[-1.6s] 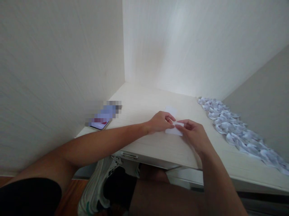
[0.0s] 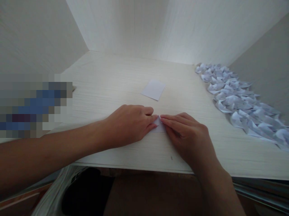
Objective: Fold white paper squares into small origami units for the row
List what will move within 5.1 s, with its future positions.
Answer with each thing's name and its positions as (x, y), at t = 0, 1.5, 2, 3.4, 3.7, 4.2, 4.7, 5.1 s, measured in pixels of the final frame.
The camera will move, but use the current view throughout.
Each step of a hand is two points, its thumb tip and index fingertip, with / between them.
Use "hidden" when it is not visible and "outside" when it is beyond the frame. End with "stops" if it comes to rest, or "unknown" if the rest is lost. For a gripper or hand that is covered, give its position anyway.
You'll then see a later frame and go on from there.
white folded paper piece: (158, 125) (158, 123) (157, 124) (159, 127) (160, 132) (157, 135) (156, 127) (156, 128)
left hand: (157, 124)/(154, 120) (153, 126)/(154, 129) (152, 145)/(158, 130) (161, 143)/(158, 130) (159, 135)/(153, 131) (158, 130)/(152, 127) (154, 121)/(160, 115) (157, 130)/(163, 120)
right hand: (166, 122)/(155, 121) (163, 126)/(154, 123) (165, 128)/(158, 124) (163, 150)/(157, 134) (161, 147)/(158, 131) (160, 141)/(161, 136) (156, 141)/(159, 128) (160, 135)/(167, 123)

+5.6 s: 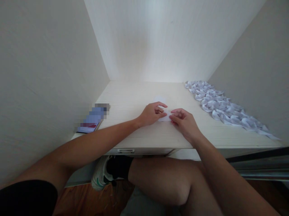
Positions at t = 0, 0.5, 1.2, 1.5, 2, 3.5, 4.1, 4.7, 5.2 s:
white folded paper piece: (166, 116) (169, 116) (171, 114) (172, 114) (172, 114) (172, 112) (173, 106) (172, 106) (173, 109)
left hand: (167, 114)/(167, 109) (167, 122)/(171, 114) (170, 120)/(173, 111) (170, 120)/(173, 110) (172, 118)/(173, 113) (173, 110)/(162, 108) (171, 105)/(166, 102) (172, 104)/(167, 100) (174, 107)/(170, 107)
right hand: (168, 115)/(171, 113) (173, 115)/(176, 115) (171, 119)/(174, 113) (172, 118)/(174, 112) (172, 118)/(174, 113) (176, 112)/(184, 114) (178, 107)/(179, 107) (175, 108)/(178, 107) (176, 109)/(175, 111)

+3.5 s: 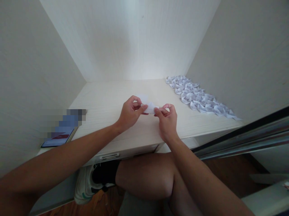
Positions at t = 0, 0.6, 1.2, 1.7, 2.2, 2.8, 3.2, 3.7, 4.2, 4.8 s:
white folded paper piece: (150, 108) (150, 101) (149, 102) (150, 105) (151, 108) (151, 109) (153, 106) (155, 106) (157, 114) (158, 112)
left hand: (150, 106)/(141, 105) (147, 101)/(143, 98) (147, 99)/(143, 97) (150, 103)/(147, 103) (150, 103)/(148, 108) (153, 104)/(149, 109) (152, 104)/(149, 106) (152, 109)/(151, 108) (154, 116)/(155, 114) (155, 111)/(152, 106)
right hand: (154, 107)/(163, 108) (155, 102)/(157, 102) (152, 104)/(155, 102) (153, 105)/(152, 106) (154, 107)/(154, 109) (154, 108)/(154, 109) (156, 105)/(157, 104) (161, 104)/(161, 108) (162, 112)/(163, 112) (163, 112)/(161, 111)

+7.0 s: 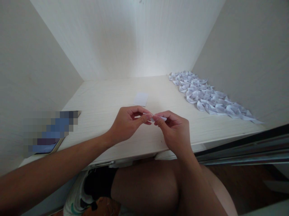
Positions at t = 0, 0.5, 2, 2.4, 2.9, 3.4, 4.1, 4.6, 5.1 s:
white folded paper piece: (153, 118) (150, 117) (157, 115) (155, 111) (154, 112) (153, 112) (151, 109) stops
left hand: (156, 115)/(152, 117) (152, 114)/(148, 116) (152, 115)/(150, 113) (151, 111)/(149, 109) (150, 112)/(148, 111) (151, 111)/(147, 112) (149, 111)/(147, 107) (150, 112)/(148, 106) (150, 112)/(145, 106)
right hand: (153, 115)/(153, 117) (153, 115)/(153, 119) (161, 109)/(160, 115) (161, 111)/(159, 115) (159, 110)/(157, 118) (157, 110)/(156, 119) (154, 110)/(154, 108) (155, 112)/(154, 107) (151, 110)/(155, 107)

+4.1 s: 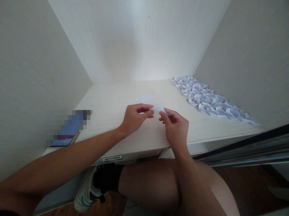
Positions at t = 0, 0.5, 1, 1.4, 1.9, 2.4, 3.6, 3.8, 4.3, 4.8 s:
white folded paper piece: (158, 110) (158, 108) (158, 108) (158, 106) (160, 107) (161, 110) (163, 111) (165, 112) (160, 111) (161, 113)
left hand: (157, 111)/(154, 107) (158, 112)/(156, 106) (158, 111)/(153, 107) (157, 111)/(153, 107) (158, 112)/(155, 109) (155, 115)/(157, 111) (157, 114)/(158, 113) (157, 116)/(159, 117) (153, 112)/(157, 111) (160, 117)/(163, 115)
right hand: (160, 110)/(161, 108) (162, 112)/(161, 107) (158, 111)/(162, 108) (159, 109)/(163, 105) (161, 110)/(166, 105) (162, 112)/(166, 109) (161, 112)/(162, 104) (162, 112)/(161, 105) (161, 113)/(160, 104) (158, 113)/(150, 116)

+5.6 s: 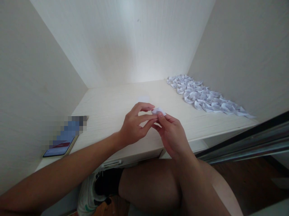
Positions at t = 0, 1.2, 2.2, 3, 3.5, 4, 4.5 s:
white folded paper piece: (158, 112) (155, 120) (153, 118) (154, 117) (154, 114) (156, 114) (157, 116)
left hand: (155, 118)/(159, 118) (159, 124)/(159, 120) (153, 113)/(150, 118) (155, 116)/(153, 115) (154, 115)/(150, 110) (156, 119)/(155, 113) (155, 121)/(156, 116)
right hand: (157, 110)/(152, 113) (148, 121)/(151, 123) (149, 119)/(152, 116) (148, 118)/(152, 115) (155, 115)/(162, 113) (157, 119)/(158, 113) (157, 121)/(158, 113)

